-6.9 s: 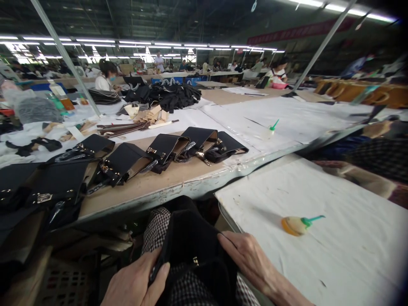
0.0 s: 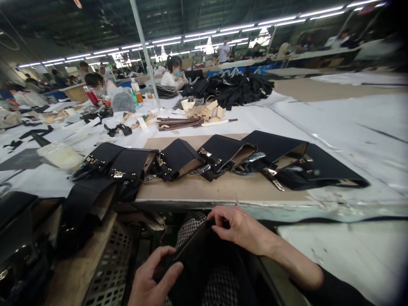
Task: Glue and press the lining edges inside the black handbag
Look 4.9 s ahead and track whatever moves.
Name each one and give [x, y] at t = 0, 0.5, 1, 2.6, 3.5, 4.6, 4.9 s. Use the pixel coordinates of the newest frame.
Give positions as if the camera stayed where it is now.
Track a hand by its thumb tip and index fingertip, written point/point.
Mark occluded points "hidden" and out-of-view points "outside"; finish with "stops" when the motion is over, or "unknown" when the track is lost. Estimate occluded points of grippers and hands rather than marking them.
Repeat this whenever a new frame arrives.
black handbag with lining: [204, 265] [211, 263] [211, 265] [208, 275] [248, 296] [262, 299] [260, 301]
right hand: [218, 226]/[222, 229] [216, 226]/[221, 230] [216, 228]/[211, 220] [216, 240]/[206, 238] unknown

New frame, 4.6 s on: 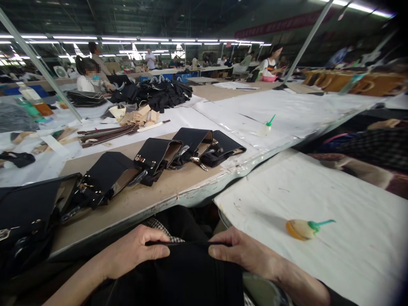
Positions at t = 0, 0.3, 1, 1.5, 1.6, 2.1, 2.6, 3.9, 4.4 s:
black handbag with lining: [185, 276] [183, 279] [178, 275] [174, 283] [178, 282] [184, 276] [183, 277] [184, 280] [183, 281]
left hand: [172, 251]/[174, 256] [171, 253]/[175, 259] [164, 255]/[170, 254] [164, 252]/[171, 255] [165, 252]/[170, 254] [168, 252]/[169, 255] [167, 253]/[167, 258] [167, 253]/[169, 258] [169, 254]/[170, 257]
right hand: [212, 252]/[210, 264] [210, 253]/[219, 271] [181, 252]/[202, 254] [166, 264]/[191, 263] [165, 250]/[194, 254] [187, 252]/[183, 246] [188, 217]/[200, 231] [194, 251]/[200, 257] [168, 252]/[182, 255]

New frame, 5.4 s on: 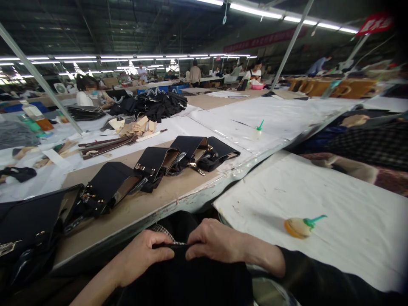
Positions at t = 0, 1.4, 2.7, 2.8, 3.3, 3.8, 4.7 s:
left hand: [175, 252]/[177, 257] [163, 269]/[168, 253] [161, 256]/[160, 260] [161, 256]/[161, 259] [161, 255]/[164, 259] [164, 257]/[165, 263] [165, 250]/[156, 265]
right hand: [186, 259]/[191, 258] [172, 268]/[179, 263] [167, 247]/[165, 250] [167, 247]/[165, 250] [168, 247]/[167, 252] [175, 251]/[171, 250] [164, 246]/[173, 254]

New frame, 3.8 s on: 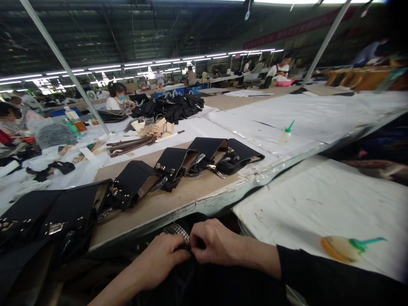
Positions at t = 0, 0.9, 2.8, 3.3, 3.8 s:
black handbag with lining: [209, 283] [212, 281] [224, 270] [214, 258] [192, 254]
left hand: [188, 257]/[189, 262] [189, 250]/[181, 263] outside/[194, 280] [207, 290]/[179, 246] [176, 293]/[177, 275]
right hand: [198, 252]/[194, 251] [189, 245]/[197, 255] unknown

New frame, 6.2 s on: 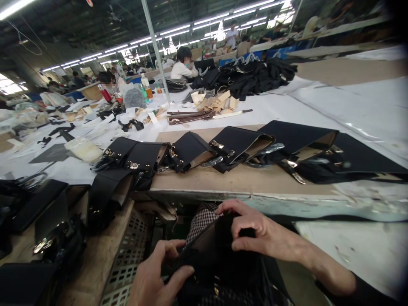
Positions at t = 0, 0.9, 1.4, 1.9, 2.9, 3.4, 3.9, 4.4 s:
black handbag with lining: [214, 263] [217, 279] [212, 282] [212, 279] [213, 264] [213, 264] [212, 265] [215, 267]
left hand: [183, 262]/[178, 260] [187, 276]/[177, 276] [186, 267]/[178, 266] [182, 263]/[173, 262] [185, 263]/[189, 252] [184, 257]/[189, 251] [188, 252]/[189, 245] [196, 243]/[190, 259]
right hand: [231, 247]/[238, 246] [206, 262]/[206, 269] [201, 257]/[201, 260] [220, 262]/[217, 267] [219, 232]/[225, 238] [213, 226]/[219, 231] [216, 226]/[223, 233] [221, 229]/[228, 237]

